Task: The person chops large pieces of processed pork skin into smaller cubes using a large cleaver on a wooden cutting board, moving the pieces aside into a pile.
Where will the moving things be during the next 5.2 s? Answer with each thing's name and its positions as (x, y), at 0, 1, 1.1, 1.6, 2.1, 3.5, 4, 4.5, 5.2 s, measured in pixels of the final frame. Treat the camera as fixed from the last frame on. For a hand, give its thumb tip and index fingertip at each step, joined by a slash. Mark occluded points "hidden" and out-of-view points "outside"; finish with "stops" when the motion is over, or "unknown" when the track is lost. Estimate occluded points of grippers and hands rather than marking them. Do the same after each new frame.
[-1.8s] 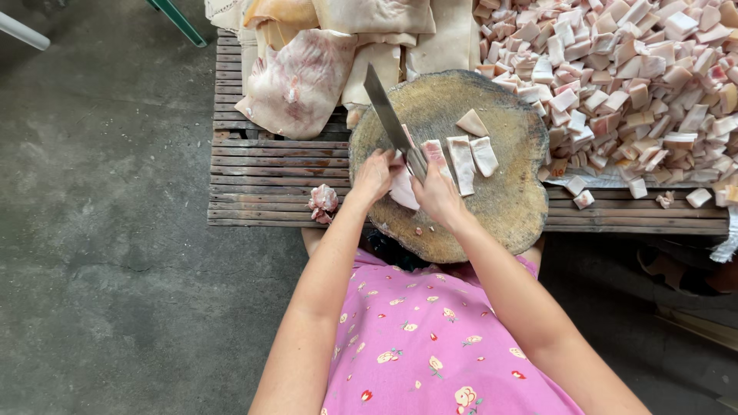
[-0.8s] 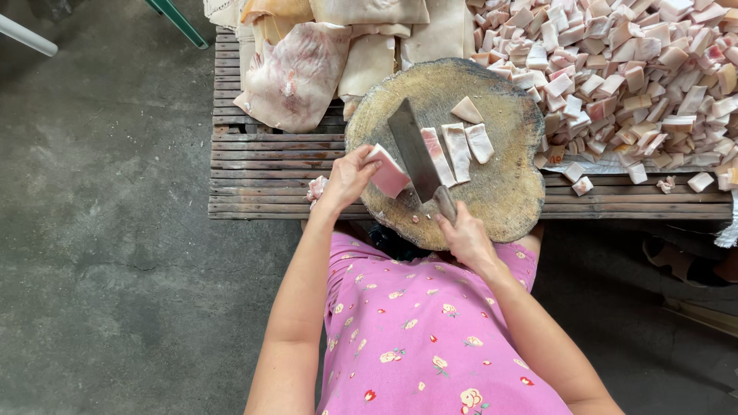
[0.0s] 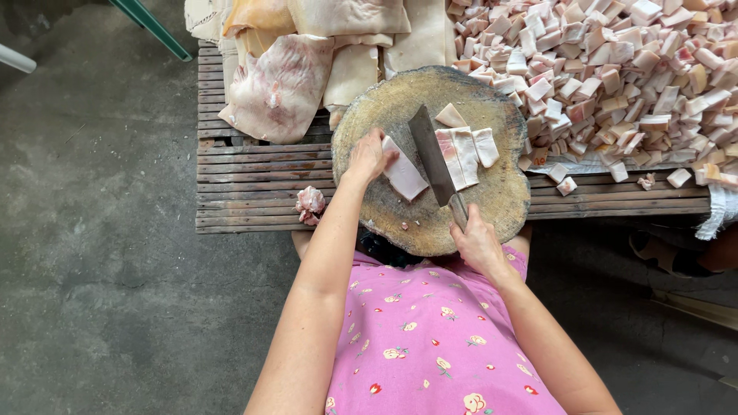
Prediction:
large steel cleaver: (435, 161) (411, 147) (418, 144) (401, 153) (396, 140) (421, 94) (390, 138) (492, 138) (517, 145)
wide pork skin strip: (402, 169) (376, 167) (375, 169) (378, 172) (390, 165) (393, 168) hidden hidden hidden
left hand: (395, 153)/(381, 137) (356, 170)/(353, 165) (357, 169)/(353, 165) (361, 167)/(359, 164) (373, 167)/(372, 166) (387, 186)/(372, 161) (396, 190)/(391, 178) (419, 184)/(420, 148) (545, 12)/outside
right hand: (451, 223)/(466, 215) (437, 204)/(447, 202) (441, 200)/(452, 196) (425, 208)/(441, 205) (415, 197)/(430, 194) (434, 191)/(446, 187) (414, 198)/(427, 196) (492, 202)/(502, 202) (506, 207)/(521, 205)

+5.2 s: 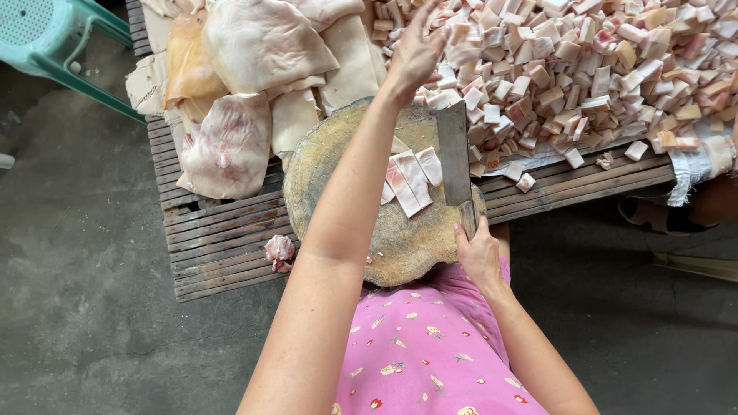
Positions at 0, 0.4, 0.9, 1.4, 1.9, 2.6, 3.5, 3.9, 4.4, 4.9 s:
large steel cleaver: (455, 161) (454, 160) (409, 172) (347, 173) (343, 152) (344, 193) (455, 169) (355, 197) (388, 177) (363, 178)
long pork skin strip: (386, 193) (373, 181) (340, 200) (335, 206) (341, 207) (341, 211) hidden hidden hidden hidden
pink-streaked pork skin strip: (402, 189) (402, 189) (402, 189) (402, 189) (402, 189) (402, 189) (405, 203) (284, 193) (352, 191) (351, 198)
left hand: (443, 37)/(432, 12) (363, 167)/(354, 154) (332, 204)/(326, 202) (325, 211)/(323, 203) (339, 205)/(335, 204) (342, 203)/(337, 200) (402, 185)/(395, 177) (285, 173)/(283, 172) (337, 202)/(333, 201) (331, 203)/(328, 199)
right hand: (457, 225)/(475, 218) (455, 225)/(468, 222) (427, 236)/(440, 231) (378, 227)/(393, 219) (376, 228)/(389, 217) (373, 240)/(387, 230) (455, 232)/(465, 235) (392, 250)/(405, 242) (411, 232)/(423, 230) (390, 231)/(404, 222)

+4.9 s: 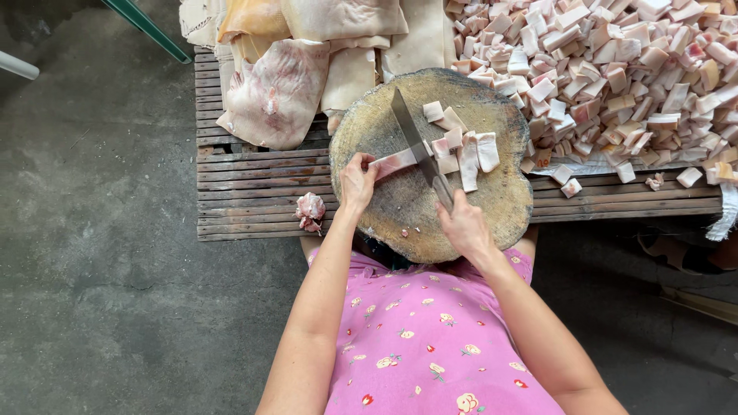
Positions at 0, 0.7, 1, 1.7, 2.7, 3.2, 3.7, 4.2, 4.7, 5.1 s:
large steel cleaver: (416, 141) (412, 140) (423, 89) (500, 131) (446, 136) (374, 155) (438, 94) (412, 124) (398, 145) (536, 116)
narrow white pork skin strip: (468, 161) (468, 161) (468, 161) (468, 161) (367, 167) (372, 171) (400, 162) (399, 165) (393, 170) hidden
left hand: (374, 163)/(370, 158) (378, 165)/(376, 161) (378, 167)/(378, 160) (413, 144)/(414, 133) (360, 168)/(358, 159) (352, 176)/(348, 172) (386, 167)/(382, 162) (384, 167)/(384, 165) (383, 167)/(380, 161) (420, 126)/(421, 119)
right hand: (434, 198)/(448, 193) (436, 203)/(448, 199) (430, 192)/(442, 191) (501, 192)/(499, 198) (460, 206)/(468, 208) (404, 207)/(418, 202) (451, 182)/(463, 185) (438, 194)/(451, 193) (427, 207)/(437, 210) (512, 193)/(516, 201)

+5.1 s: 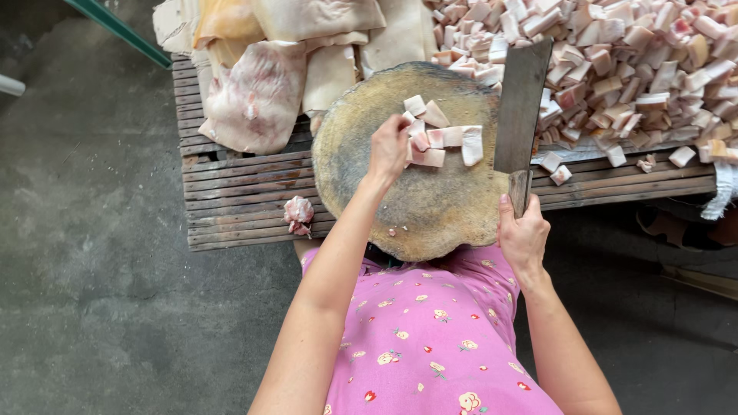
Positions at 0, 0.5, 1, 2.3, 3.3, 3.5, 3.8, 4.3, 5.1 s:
large steel cleaver: (521, 115) (519, 137) (395, 159) (406, 96) (502, 153) (499, 154) (495, 153) (374, 109) (408, 124)
short white pork skin strip: (472, 145) (475, 148) (342, 166) (383, 167) hidden hidden hidden hidden hidden
triangular pork skin piece: (435, 114) (435, 114) (435, 114) (435, 114) (435, 114) (434, 114) (387, 148) (368, 172) (368, 172)
left hand: (407, 130)/(408, 122) (469, 140)/(464, 140) (330, 172)/(330, 167) (362, 162)/(364, 155) (428, 103)/(436, 91) (430, 115)/(426, 115) (385, 152)/(379, 142) (339, 175)/(337, 165) (350, 176)/(346, 167)
right hand: (501, 196)/(507, 202) (502, 203)/(512, 211) (423, 224)/(435, 223) (423, 198)/(435, 195) (494, 217)/(498, 222) (489, 219)/(496, 222) (485, 219)/(492, 225) (401, 211)/(414, 202) (426, 189)/(432, 193)

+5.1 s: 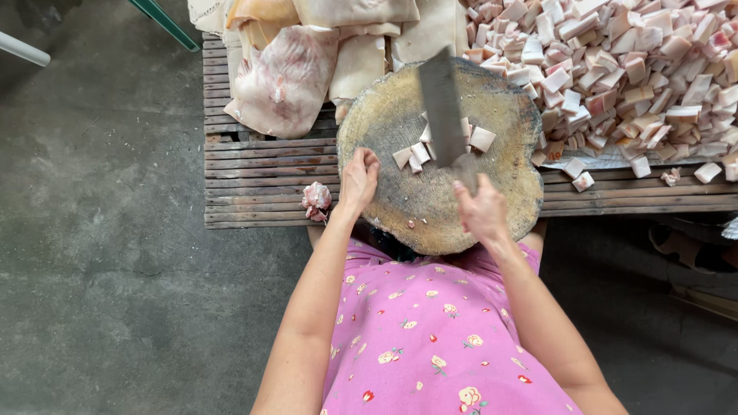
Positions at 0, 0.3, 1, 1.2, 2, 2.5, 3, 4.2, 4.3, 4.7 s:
large steel cleaver: (444, 115) (524, 140) (517, 120) (620, 34) (551, 113) (550, 138) (457, 115) (504, 129) (531, 140) (544, 146)
handful of pork skin cubes: (438, 142) (445, 135) (495, 119) (588, 22) hidden hidden hidden hidden hidden hidden
small white pork skin cube: (441, 100) (441, 100) (441, 100) (441, 100) (453, 123) hidden hidden hidden hidden hidden
large pink-marked pork skin slab: (284, 81) (284, 81) (284, 81) (284, 81) (284, 81) (284, 81) (285, 89) (400, 125) (419, 155) (423, 160)
left hand: (376, 164)/(372, 155) (432, 162)/(406, 125) (502, 137)/(496, 104) (578, 54)/outside (460, 119)/(459, 115) (502, 63)/(511, 36) (272, 125)/(267, 135) (428, 155)/(437, 141) (458, 236)/(460, 210) (402, 201)/(394, 210)
right hand: (456, 182)/(460, 187) (509, 201)/(514, 208) (498, 183)/(502, 186) (573, 123)/(581, 128) (534, 185)/(543, 186) (529, 202)/(540, 203) (467, 177)/(480, 176) (506, 197)/(517, 198) (525, 208)/(535, 210) (536, 210)/(543, 214)

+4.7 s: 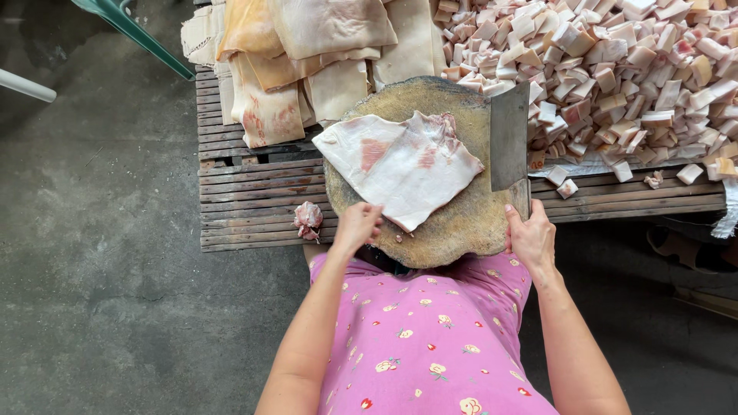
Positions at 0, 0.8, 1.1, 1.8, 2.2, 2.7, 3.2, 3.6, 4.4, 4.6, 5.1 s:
large steel cleaver: (510, 144) (447, 153) (481, 77) (484, 141) (490, 142) (492, 142) (491, 142) (477, 137) (402, 136) (388, 118) (404, 132)
large pink-marked pork skin slab: (400, 165) (380, 173) (388, 171) (380, 174) (381, 174) (381, 174) (380, 174) (384, 173) (379, 179) (376, 186) (377, 186)
left hand: (382, 205)/(376, 215) (373, 218)/(357, 199) (368, 199)/(353, 184) (393, 176)/(412, 174) (382, 192)/(405, 185) (385, 200)/(408, 190) (414, 171)/(442, 153) (373, 133)/(372, 108) (352, 152)/(338, 125) (376, 157)/(363, 123) (376, 156)/(377, 142)
right hand: (506, 206)/(515, 210) (462, 216)/(476, 218) (482, 164)/(498, 165) (486, 207)/(504, 203) (486, 207)/(502, 205) (487, 207)/(503, 205) (486, 208)/(502, 207) (477, 200)/(493, 196) (421, 193)/(438, 185) (408, 173)/(424, 165) (428, 186)/(441, 187)

